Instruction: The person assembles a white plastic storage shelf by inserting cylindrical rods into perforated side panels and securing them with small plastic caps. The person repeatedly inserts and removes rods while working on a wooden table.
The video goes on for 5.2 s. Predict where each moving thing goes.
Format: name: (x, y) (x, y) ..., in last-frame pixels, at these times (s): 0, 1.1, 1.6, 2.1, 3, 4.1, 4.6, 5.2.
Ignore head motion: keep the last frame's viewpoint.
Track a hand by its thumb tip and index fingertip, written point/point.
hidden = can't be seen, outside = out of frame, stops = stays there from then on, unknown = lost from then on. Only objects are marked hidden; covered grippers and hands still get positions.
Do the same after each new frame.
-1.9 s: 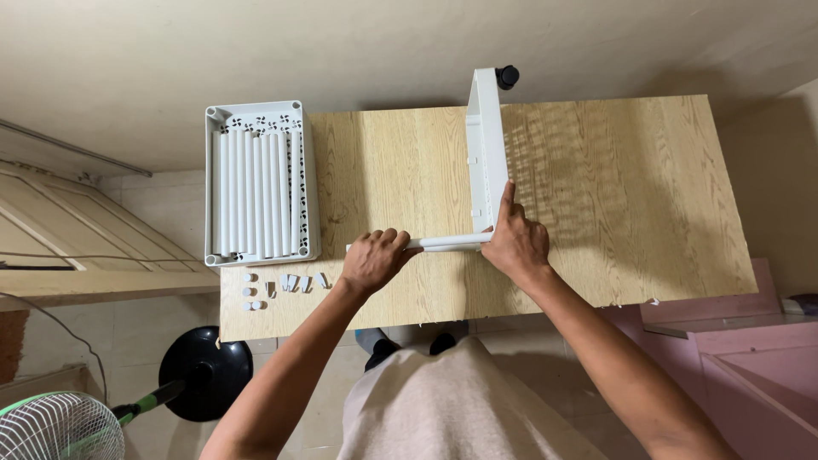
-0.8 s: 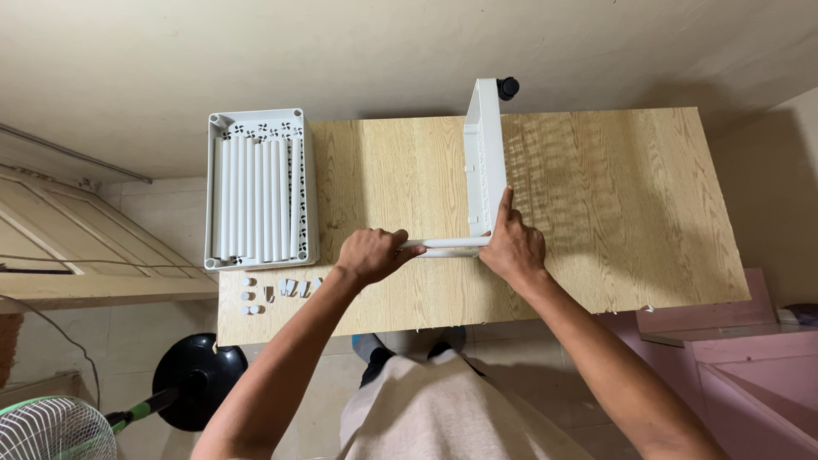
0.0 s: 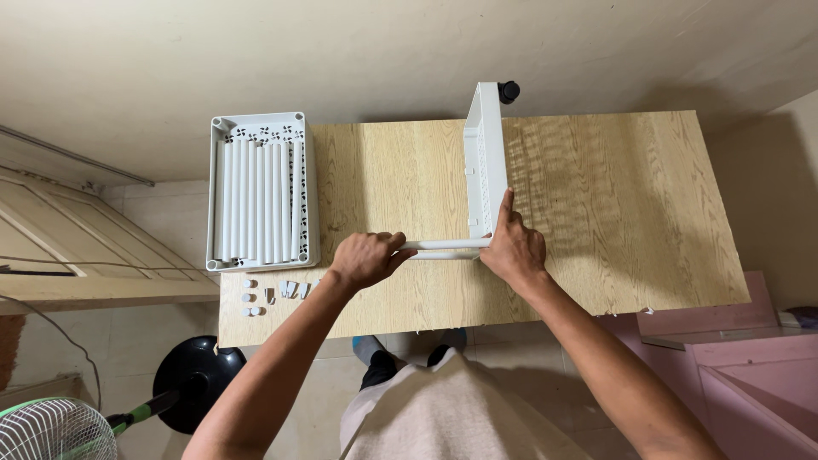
white plastic rod: (421, 244) (410, 231) (389, 237) (312, 178) (305, 190) stops
left hand: (412, 252)/(391, 249) (396, 247)/(396, 264) (385, 261)/(389, 261) (303, 214)/(306, 201) (299, 210)/(297, 194) (300, 219)/(299, 192) (299, 216)/(291, 189) (411, 258)/(407, 226)
right hand: (490, 247)/(517, 190) (468, 229)/(503, 187) (394, 213)/(394, 205) (312, 153)/(317, 153) (302, 170)/(311, 140) (308, 177)/(311, 153) (316, 170)/(323, 147) (462, 210)/(481, 169)

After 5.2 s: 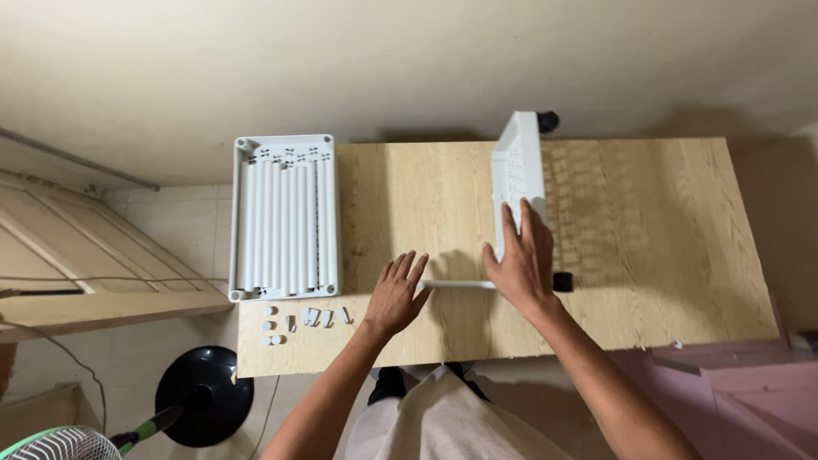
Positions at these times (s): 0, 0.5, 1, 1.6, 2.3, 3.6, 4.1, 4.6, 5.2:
white perforated tray with black caster wheels: (518, 192) (507, 187) (509, 201) (515, 198) (503, 173) stops
white plastic rod: (442, 284) (438, 278) (437, 292) (446, 262) (434, 220) stops
left hand: (429, 288)/(424, 254) (418, 280)/(417, 277) (433, 302)/(417, 293) (438, 272)/(415, 262) (433, 228)/(408, 229) (457, 233)/(440, 195) (441, 227)/(408, 225) (456, 226)/(409, 247) (414, 231)/(441, 197)
right hand: (485, 244)/(506, 203) (516, 250)/(525, 210) (535, 216)/(528, 185) (515, 150)/(535, 112) (515, 180)/(533, 140) (523, 171)/(540, 131) (522, 172)/(541, 133) (527, 172)/(545, 133) (530, 170)/(550, 132)

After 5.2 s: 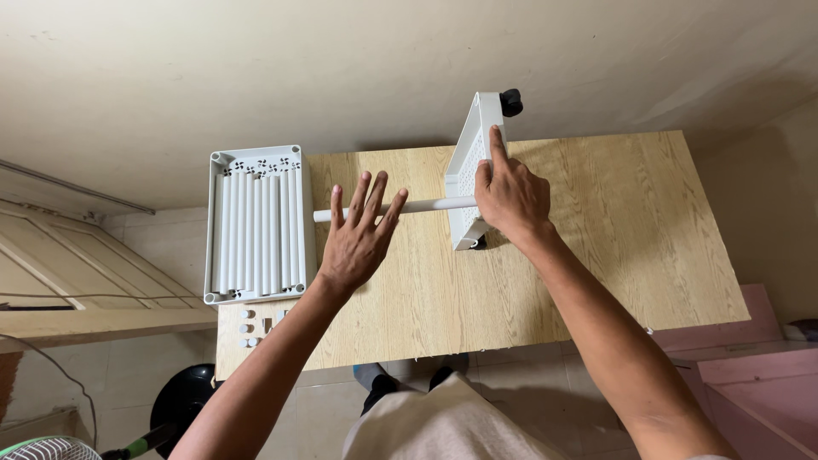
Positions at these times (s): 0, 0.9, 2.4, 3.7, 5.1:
white perforated tray with black caster wheels: (472, 171) (472, 171) (476, 171) (454, 191) (451, 228)
white plastic rod: (395, 208) (394, 202) (385, 207) (386, 211) (394, 233)
left hand: (381, 225)/(403, 191) (402, 210)/(372, 215) (384, 214)/(361, 223) (384, 220)/(360, 232) (398, 237)/(372, 250)
right hand: (484, 163)/(503, 127) (482, 164)/(500, 127) (485, 166)/(515, 133) (523, 190)/(522, 164) (515, 225)/(527, 213)

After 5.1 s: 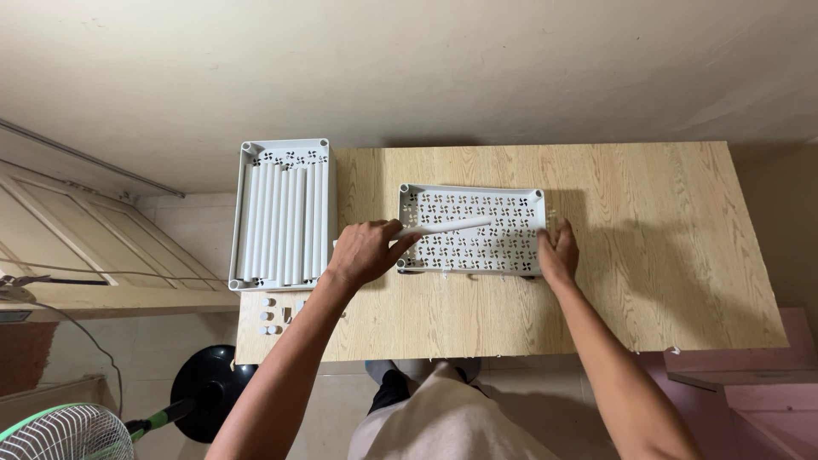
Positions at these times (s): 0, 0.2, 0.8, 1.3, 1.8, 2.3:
white plastic rod: (414, 233) (412, 233) (361, 222) (358, 196) (350, 201) (336, 200)
left hand: (418, 237)/(391, 248) (416, 237)/(391, 246) (362, 224)/(344, 196) (318, 224)/(310, 205) (329, 235)/(329, 214) (330, 238)/(330, 213)
right hand: (537, 230)/(550, 219) (489, 225)/(499, 194) (413, 237)/(407, 226) (372, 222)/(370, 225) (354, 220)/(354, 223) (336, 218)/(340, 224)

